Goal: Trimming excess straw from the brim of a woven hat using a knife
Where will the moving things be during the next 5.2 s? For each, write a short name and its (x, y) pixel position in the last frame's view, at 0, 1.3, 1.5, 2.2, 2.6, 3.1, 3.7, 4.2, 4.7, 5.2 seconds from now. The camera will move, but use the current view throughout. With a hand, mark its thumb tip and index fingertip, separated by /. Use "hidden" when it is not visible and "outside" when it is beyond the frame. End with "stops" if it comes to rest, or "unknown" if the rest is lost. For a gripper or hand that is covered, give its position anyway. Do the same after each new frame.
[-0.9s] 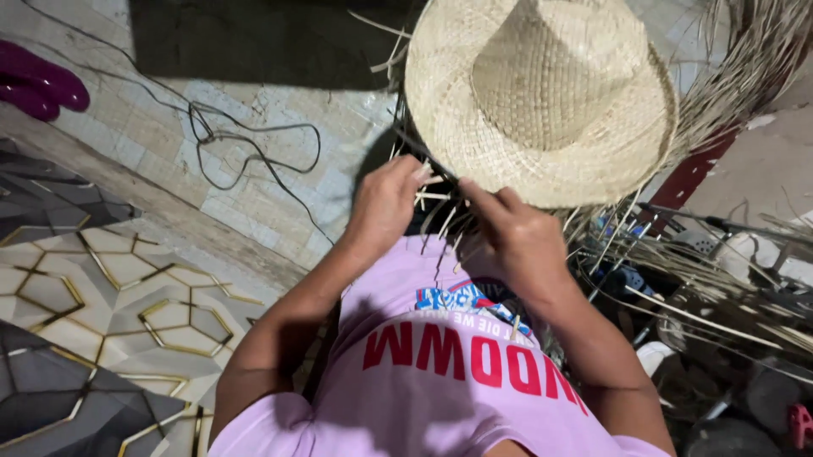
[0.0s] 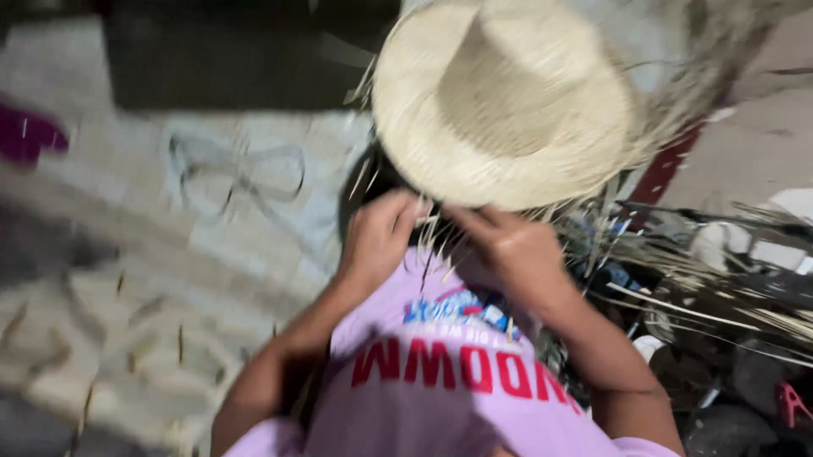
woven straw hat: (506, 99) (537, 87) (539, 90) (572, 81) (535, 98) (518, 90) stops
purple-handled knife: hidden (580, 155) (583, 158) (586, 188) (550, 187) (543, 179) (529, 181) (534, 174) (526, 177) (523, 179)
cut straw strands: (423, 218) (343, 25) outside stops
left hand: (418, 209)/(422, 216) outside outside (444, 82)/(449, 82) (427, 105)/(428, 127) (437, 154)/(432, 147) (438, 170)/(423, 172) (380, 174)/(402, 165) (439, 172)/(433, 147) (441, 172)/(439, 141)
right hand: (466, 253)/(456, 213) (562, 176)/(571, 171) (565, 182)/(571, 176) (581, 181)/(585, 176) (519, 209)/(526, 205) (514, 204)/(523, 198) (507, 210)/(513, 201) (520, 203)/(533, 186) (515, 207)/(527, 193) (514, 209)/(523, 194)

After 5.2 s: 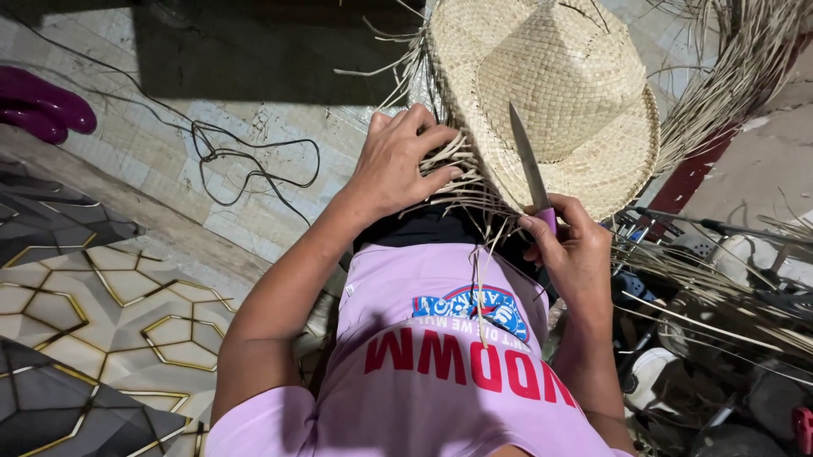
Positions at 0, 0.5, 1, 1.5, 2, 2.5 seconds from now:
woven straw hat: (542, 102) (544, 101) (540, 99) (539, 95) (551, 102) (565, 106)
left hand: (453, 176)/(455, 144) (434, 268)/(435, 245) (430, 121)/(405, 84) (452, 164)/(433, 158) (453, 155)/(441, 170) (468, 168)/(451, 158)

